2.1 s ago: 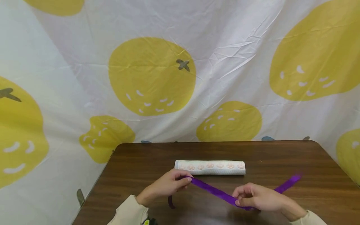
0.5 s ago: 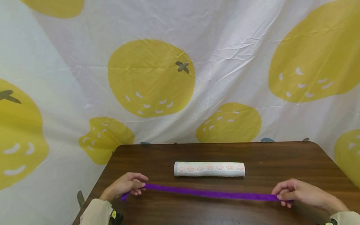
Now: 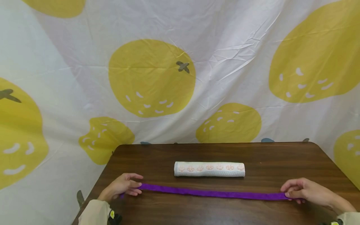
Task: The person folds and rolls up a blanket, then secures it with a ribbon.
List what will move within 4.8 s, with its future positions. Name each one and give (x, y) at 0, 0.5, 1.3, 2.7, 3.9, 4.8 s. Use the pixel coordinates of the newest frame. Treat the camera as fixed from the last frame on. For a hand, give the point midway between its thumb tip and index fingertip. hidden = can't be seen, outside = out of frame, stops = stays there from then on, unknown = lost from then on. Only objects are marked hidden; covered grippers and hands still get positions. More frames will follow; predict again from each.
rolled white patterned blanket: (209, 169) (209, 169) (209, 169) (211, 168) (211, 176) (211, 181)
left hand: (146, 177) (141, 176) (166, 163) (197, 163) (195, 162) (209, 164)
right hand: (281, 188) (283, 188) (249, 170) (224, 165) (222, 182) (212, 208)

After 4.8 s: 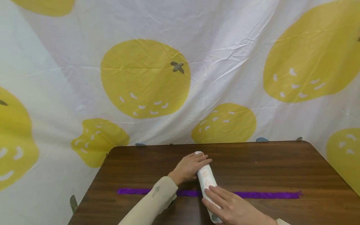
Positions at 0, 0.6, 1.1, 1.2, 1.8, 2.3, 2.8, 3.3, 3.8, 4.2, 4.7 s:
rolled white patterned blanket: (207, 182) (211, 185) (211, 189) stops
left hand: (205, 164) (210, 168) (214, 170) (214, 171) (214, 175) (214, 175) (214, 174) (210, 170) (189, 182) (184, 187) (191, 180)
right hand: (208, 209) (207, 218) (206, 219) (207, 218) outside outside outside outside stops

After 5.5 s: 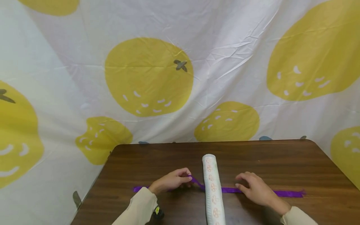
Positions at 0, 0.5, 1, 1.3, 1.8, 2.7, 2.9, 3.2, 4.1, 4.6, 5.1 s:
purple ribbon: (203, 187) (203, 187) (203, 188) (203, 188) (203, 187) (212, 189) stops
left hand: (193, 175) (190, 175) (190, 176) (189, 176) (189, 176) (189, 177) (190, 177) (190, 177) (193, 172) (205, 168) (227, 170)
right hand: (234, 180) (241, 186) (241, 179) (240, 174) (215, 177) (186, 208) (183, 213) (192, 206) (203, 206) stops

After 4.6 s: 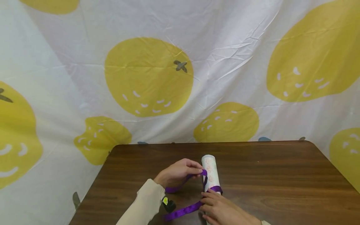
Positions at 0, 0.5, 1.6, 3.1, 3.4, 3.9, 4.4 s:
left hand: (204, 169) (226, 171) (225, 177) (209, 180) stops
right hand: (202, 207) (202, 209) (202, 209) (217, 180) (217, 184) stops

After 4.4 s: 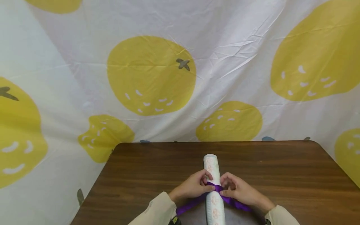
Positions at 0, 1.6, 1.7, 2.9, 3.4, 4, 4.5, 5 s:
right hand: (220, 183) (221, 182) (221, 182) (221, 178) (221, 175) (223, 178) (223, 176) (227, 178)

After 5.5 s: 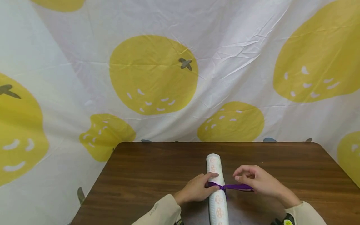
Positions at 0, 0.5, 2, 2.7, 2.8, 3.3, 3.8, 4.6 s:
left hand: (219, 177) (218, 177) (203, 182) (200, 182) (199, 182) (200, 183) (200, 183) (205, 192)
right hand: (234, 174) (237, 178) (238, 183) (239, 186) stops

